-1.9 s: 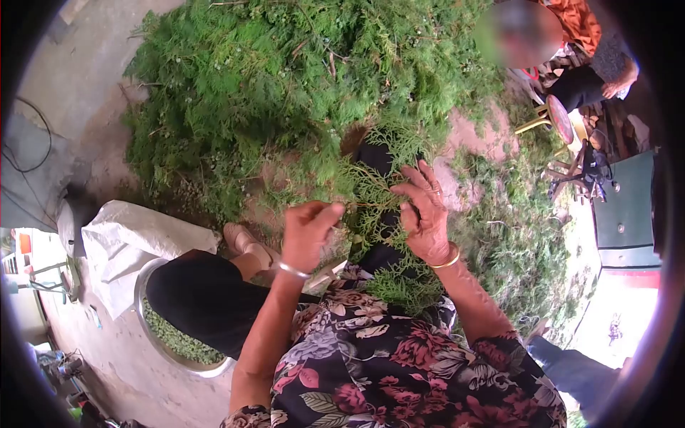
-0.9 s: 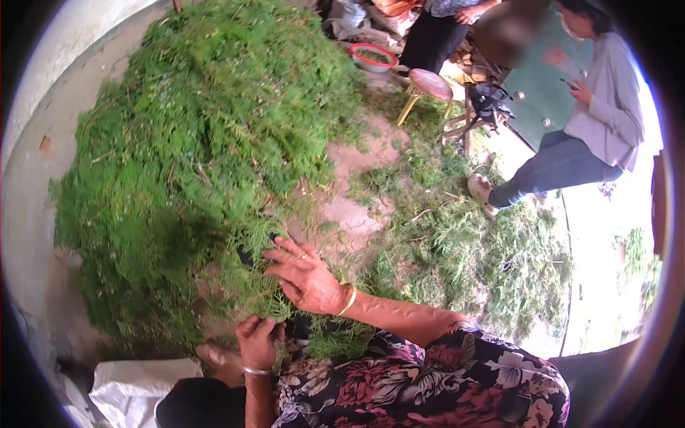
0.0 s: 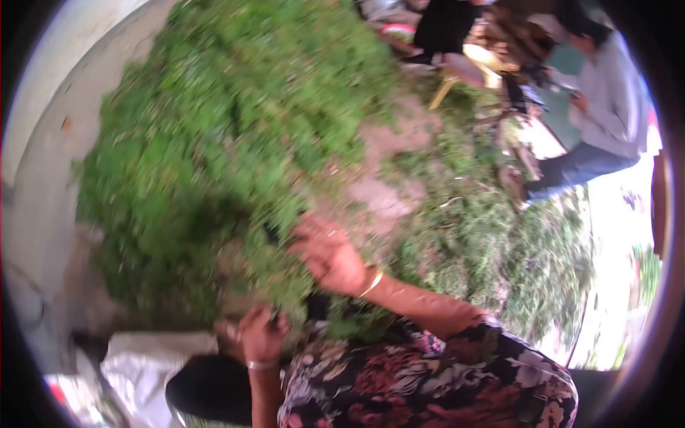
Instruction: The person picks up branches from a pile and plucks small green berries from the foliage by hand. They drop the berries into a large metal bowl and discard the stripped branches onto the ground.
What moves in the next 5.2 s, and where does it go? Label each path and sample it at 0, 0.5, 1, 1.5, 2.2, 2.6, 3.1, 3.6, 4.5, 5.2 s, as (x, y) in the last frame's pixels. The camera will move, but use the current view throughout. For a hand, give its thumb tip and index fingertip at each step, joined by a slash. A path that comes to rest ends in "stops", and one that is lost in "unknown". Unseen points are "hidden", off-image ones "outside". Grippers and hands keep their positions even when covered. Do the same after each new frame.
large feathery cypress branch: (300, 267) (302, 273) (299, 271) (301, 270) (300, 273) (300, 271) (299, 277) (304, 275) (306, 269) (379, 217)
left hand: (264, 311)/(267, 308) (290, 303)/(289, 304) (299, 293)/(287, 307) (292, 291)/(291, 290) (307, 300)/(297, 307) (290, 321)/(291, 325) (277, 296)/(278, 290) (297, 306)/(294, 308) (237, 354)/(240, 347) (246, 343)/(250, 341)
right hand: (311, 255)/(296, 249) (306, 249)/(296, 247) (307, 249)/(295, 247) (310, 249)/(295, 247) (307, 248)/(293, 246) (308, 248)/(297, 246) (304, 253)/(296, 247) (308, 247)/(296, 245) (338, 226)/(330, 206) (398, 200)/(394, 215)

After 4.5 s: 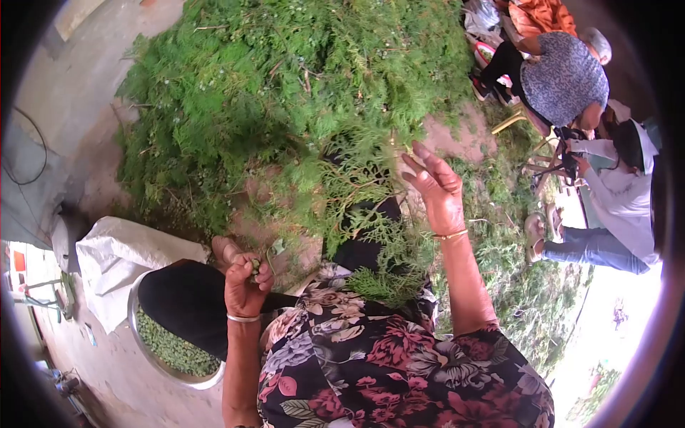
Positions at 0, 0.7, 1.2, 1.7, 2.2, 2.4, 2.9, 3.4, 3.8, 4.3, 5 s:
large feathery cypress branch: (364, 203) (454, 182) (491, 156) (490, 165) (517, 215) hidden hidden hidden hidden hidden hidden
small cypress sprig with pale green berries: hidden hidden hidden hidden hidden hidden hidden (211, 205) (211, 205) (218, 198) (257, 212)
handful of small green berries: (255, 271) (260, 274) (261, 274) (262, 276) (249, 276) (169, 284) hidden hidden hidden hidden hidden
left hand: (247, 266)/(253, 260) (252, 263)/(256, 262) (253, 264)/(254, 262) (255, 265)/(255, 263) (238, 262)/(243, 258) (154, 277)/(161, 269) (131, 321)/(129, 321) (180, 213)/(173, 211) (214, 195)/(192, 186) (219, 194)/(213, 191) (275, 202)/(275, 199)
right hand: (414, 174)/(411, 156) (475, 174)/(464, 186) (489, 179)/(478, 182) (480, 192)/(471, 195) (527, 248)/(518, 250) (481, 239)/(472, 244) (428, 150)/(424, 151) (274, 97)/(276, 95) (253, 120)/(262, 121) (240, 125)/(257, 128) (254, 136)/(261, 133)

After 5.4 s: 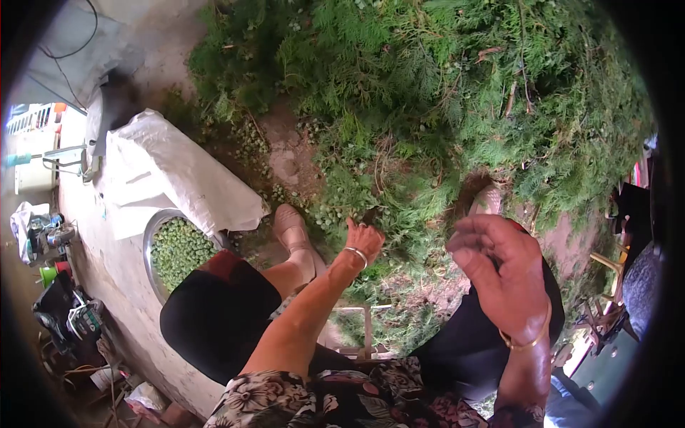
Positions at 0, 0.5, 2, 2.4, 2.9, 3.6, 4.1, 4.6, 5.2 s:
small cypress sprig with pale green berries: (359, 201) (371, 239) (446, 145) (437, 136) (440, 138) (436, 141) (449, 145) (443, 148) (444, 151)
left hand: (374, 238)/(372, 239) (425, 209)/(419, 211) (450, 261)/(468, 251) (442, 222)/(435, 199) (438, 218)/(432, 214) (442, 210)/(442, 180) (410, 190)/(415, 175) (433, 191)/(429, 192) (344, 121)/(376, 138)
right hand: (459, 253)/(465, 227) (403, 267)/(425, 207) (466, 203)/(466, 211) (452, 218)/(453, 238) (459, 235)/(459, 251) (449, 238)/(449, 254) (481, 225)/(479, 243) (469, 236)/(471, 257) (470, 242)/(474, 255)

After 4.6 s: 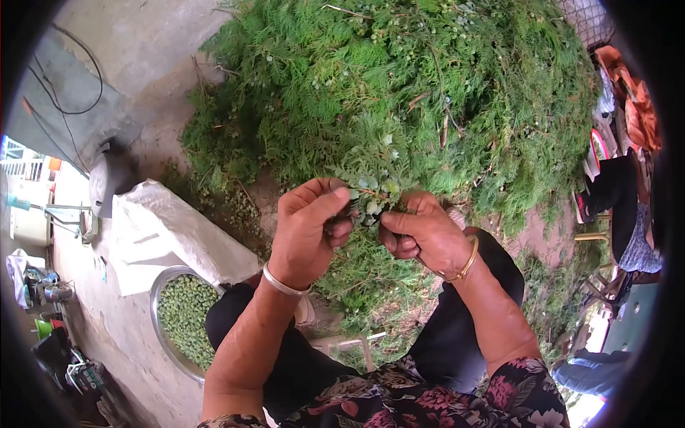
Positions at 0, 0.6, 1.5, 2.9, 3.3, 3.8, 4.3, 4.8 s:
small cypress sprig with pale green berries: (377, 180) (380, 182) (378, 186) (389, 170) (400, 165) (375, 163) (371, 167) (392, 160)
handful of small green berries: hidden (304, 191) (325, 215) hidden (348, 210) hidden hidden hidden
left hand: (348, 191)/(348, 194) (301, 167)/(316, 173) (331, 191)/(346, 181) (376, 223)/(370, 212) (349, 197)/(358, 197) (353, 189)/(350, 182) (381, 209)/(372, 208) (367, 191)/(365, 192)
right hand: (384, 216)/(391, 229) (387, 220)/(393, 229) (382, 227)/(389, 241) (391, 207)/(380, 220) (399, 200)/(406, 233) (386, 212)/(393, 225) (390, 212)/(400, 218) (396, 208)/(407, 221)

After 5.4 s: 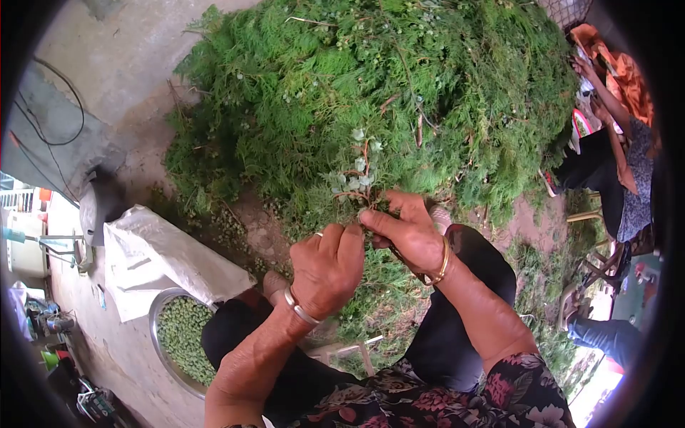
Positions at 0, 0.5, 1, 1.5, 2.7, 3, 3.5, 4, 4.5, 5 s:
small cypress sprig with pale green berries: (359, 171) (347, 173) (341, 181) (337, 184) (338, 185) (332, 192) (346, 186) (372, 174) (376, 169) (375, 169)
handful of small green berries: hidden hidden hidden hidden (314, 216) (305, 216) (286, 217) (310, 228) (331, 237) (348, 227)
left hand: (350, 242)/(354, 232) (351, 222)/(348, 212) (354, 220)/(354, 225) (352, 221)/(347, 223) (340, 215)/(338, 203) (346, 217)/(341, 206) (276, 197)/(291, 193) (346, 221)/(344, 220) (335, 219)/(336, 216) (366, 232)/(359, 221)
right hand: (363, 214)/(362, 216) (363, 219)/(360, 223) (360, 232)/(364, 231) (356, 227)/(358, 228) (360, 234)/(363, 228) (362, 237)/(365, 231) (364, 224)/(364, 210) (362, 224)/(364, 207) (374, 221)/(369, 211) (369, 221)/(374, 210)

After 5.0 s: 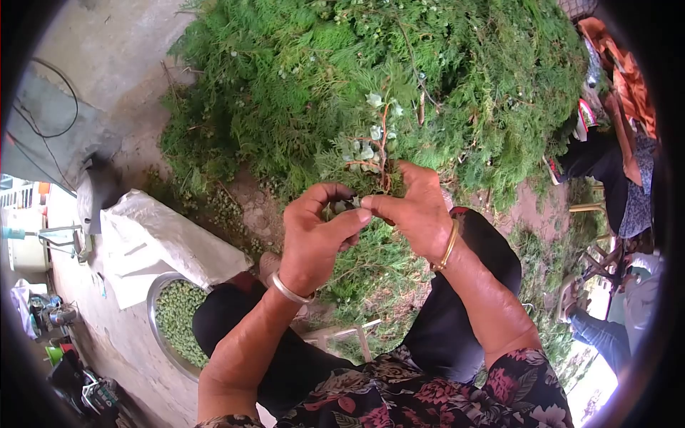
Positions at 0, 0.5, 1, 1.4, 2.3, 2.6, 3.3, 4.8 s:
small cypress sprig with pale green berries: (372, 144) (378, 145) (376, 150) (384, 140) (393, 141) (420, 135) (400, 138) (382, 155)
handful of small green berries: (342, 208) (323, 215) hidden hidden hidden hidden hidden hidden
left hand: (363, 213)/(355, 201) (326, 217)/(328, 200) (158, 294)/(155, 285) (190, 255)/(170, 231) (389, 220)/(403, 205) (401, 213)/(396, 199) (388, 196)/(374, 193) (371, 201)/(367, 181)
right hand: (366, 201)/(371, 189) (376, 175)/(377, 178) (401, 155)/(393, 177) (387, 177)/(381, 182) (395, 175)/(391, 161) (407, 166)/(410, 160) (395, 172)/(399, 166) (385, 202)/(380, 192)

